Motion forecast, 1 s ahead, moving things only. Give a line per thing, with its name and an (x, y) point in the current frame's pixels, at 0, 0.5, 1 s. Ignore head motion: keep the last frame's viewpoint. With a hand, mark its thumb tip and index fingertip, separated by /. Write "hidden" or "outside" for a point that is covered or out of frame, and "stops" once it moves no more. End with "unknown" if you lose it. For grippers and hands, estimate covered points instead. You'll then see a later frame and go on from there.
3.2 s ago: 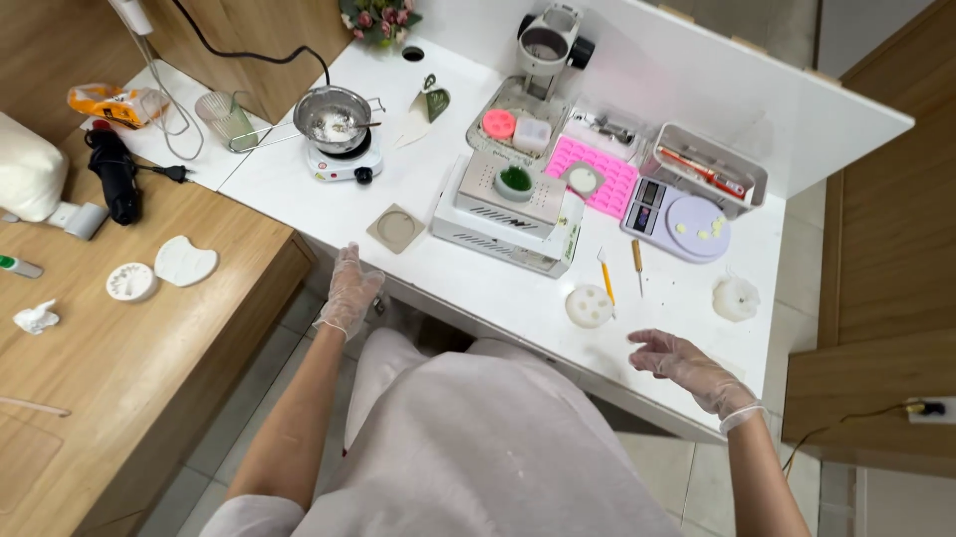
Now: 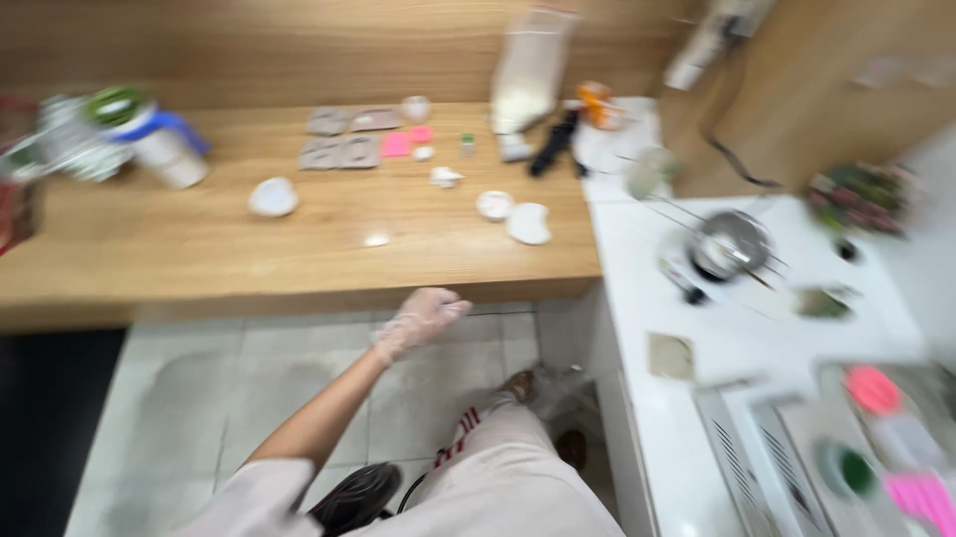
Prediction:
left hand: (463, 308)/(453, 320) (558, 324)/(533, 338) (594, 404)/(577, 402)

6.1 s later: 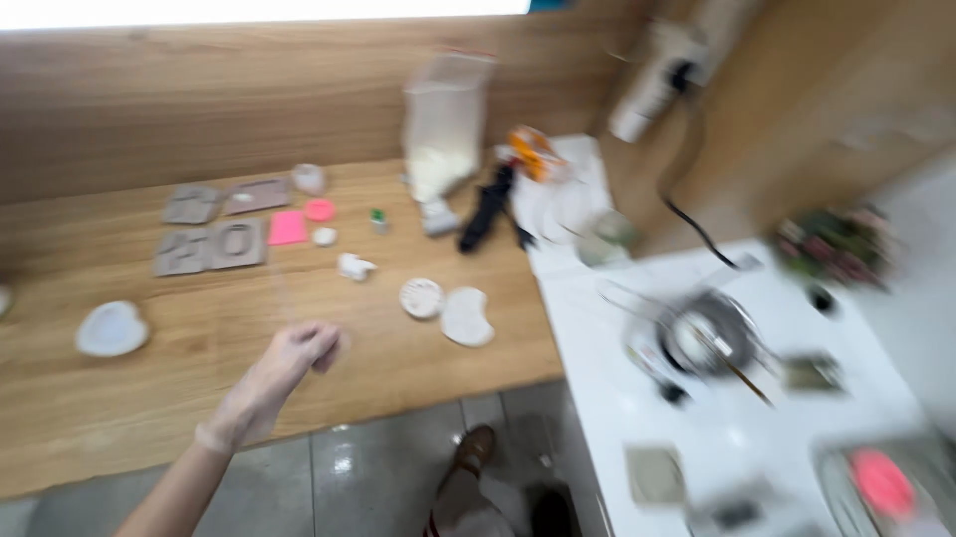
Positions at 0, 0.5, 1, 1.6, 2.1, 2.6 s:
left hand: (338, 322)/(335, 351) (553, 499)/(551, 497) outside outside outside outside

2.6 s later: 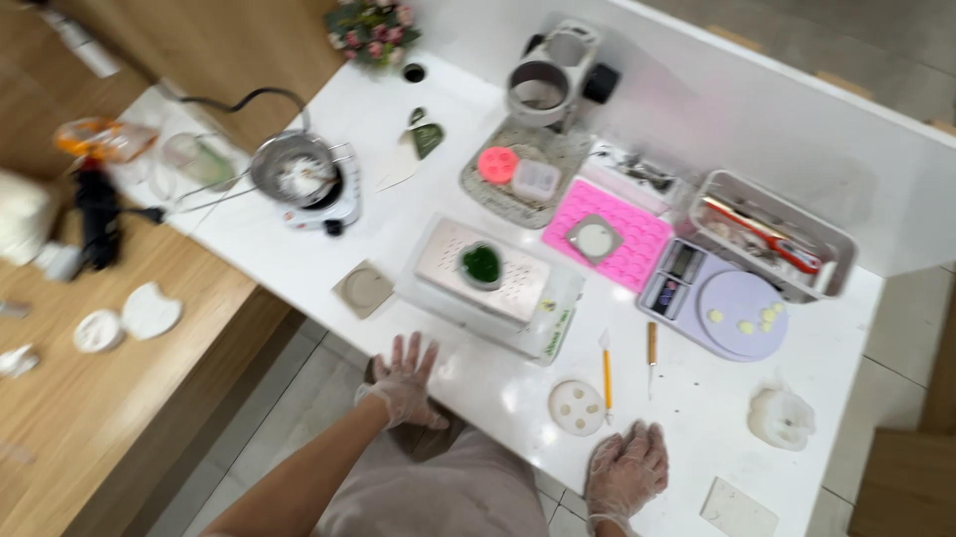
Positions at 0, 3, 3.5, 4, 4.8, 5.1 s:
grey handheld fan: (58, 261) (91, 264) (4, 245) outside (247, 371) (267, 360)
left hand: (441, 427)/(433, 346) (106, 274)/(84, 246) (18, 250)/(12, 239) outside (110, 452)/(256, 304) (272, 451)/(299, 337)

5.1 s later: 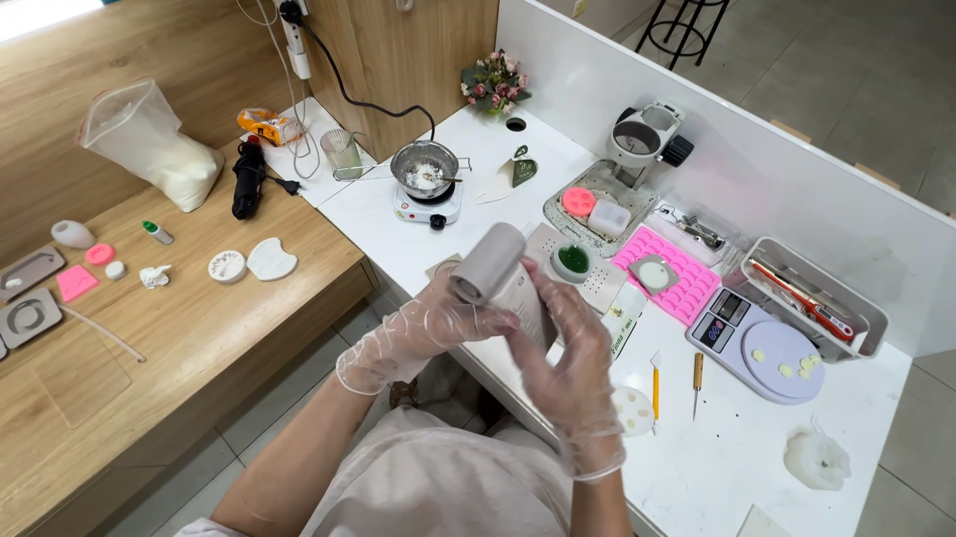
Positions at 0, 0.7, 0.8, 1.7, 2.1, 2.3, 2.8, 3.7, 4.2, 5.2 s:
grey handheld fan: (500, 279) (518, 309) (526, 308) (508, 307) (536, 307) (540, 306) (544, 307) (544, 305) (544, 304) (663, 306)
left hand: (509, 335)/(510, 275) (539, 332)/(517, 324) (539, 316)/(519, 320) (425, 241)/(467, 232) (447, 252)/(488, 245) (447, 250)/(487, 243) (447, 252)/(487, 244) (451, 253)/(486, 245) (452, 248)/(491, 243) (499, 293)/(525, 292)
right hand: (511, 322)/(526, 277) (525, 331)/(516, 313) (508, 332)/(506, 315) (480, 337)/(525, 297) (522, 329)/(552, 299) (525, 330)/(557, 299) (527, 328)/(561, 299) (525, 324)/(560, 301) (520, 328)/(555, 302) (633, 327)/(672, 304)

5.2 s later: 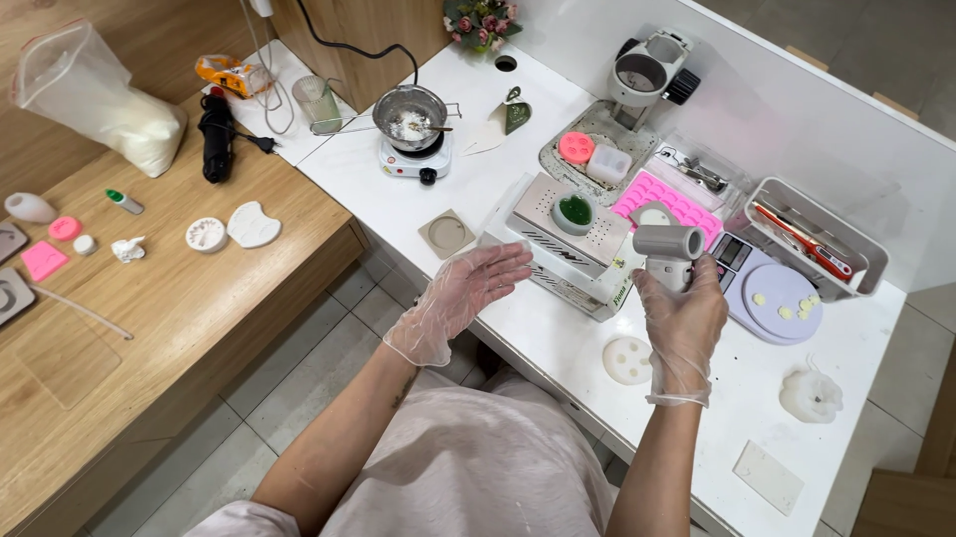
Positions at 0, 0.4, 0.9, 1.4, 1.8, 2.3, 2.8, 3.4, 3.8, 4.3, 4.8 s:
grey handheld fan: (668, 251) (654, 269) (657, 270) (658, 270) (659, 268) (661, 267) (667, 268) (667, 265) (667, 266) (664, 266) (660, 265)
right hand: (636, 274)/(677, 248) (627, 297)/(650, 270) (632, 298)/(648, 276) (633, 296)/(650, 273) stops

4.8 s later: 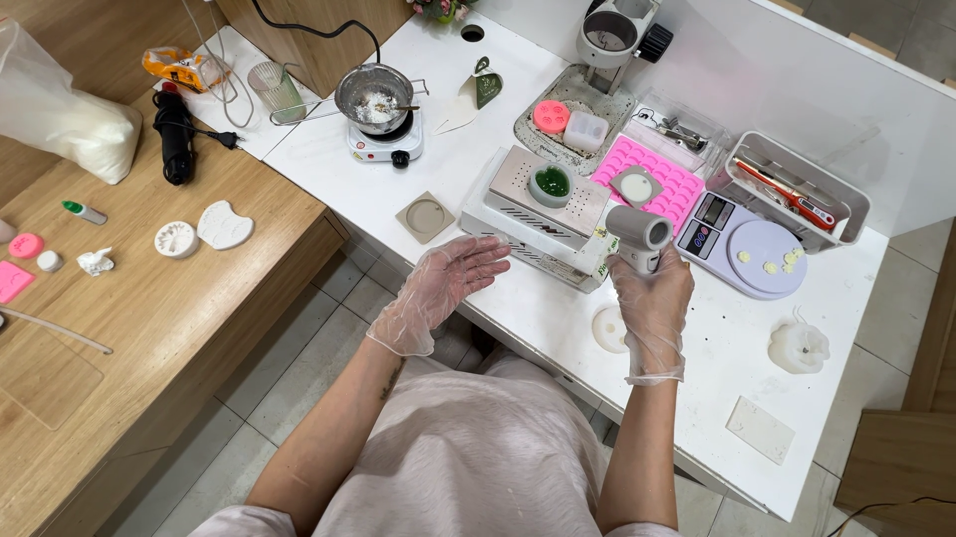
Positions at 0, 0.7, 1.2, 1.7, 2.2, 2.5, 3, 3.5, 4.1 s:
grey handheld fan: (638, 236) (640, 237) (627, 137) (592, 118) (626, 138) (588, 165) (589, 128) (579, 132) (613, 214)
right hand: (612, 266)/(630, 240) (613, 266)/(631, 241) (620, 181)/(634, 151) (597, 158)/(604, 123) (620, 182)/(633, 150) (588, 206)/(600, 168) (590, 170)/(602, 133) (584, 178)/(592, 139) (586, 239)/(618, 217)

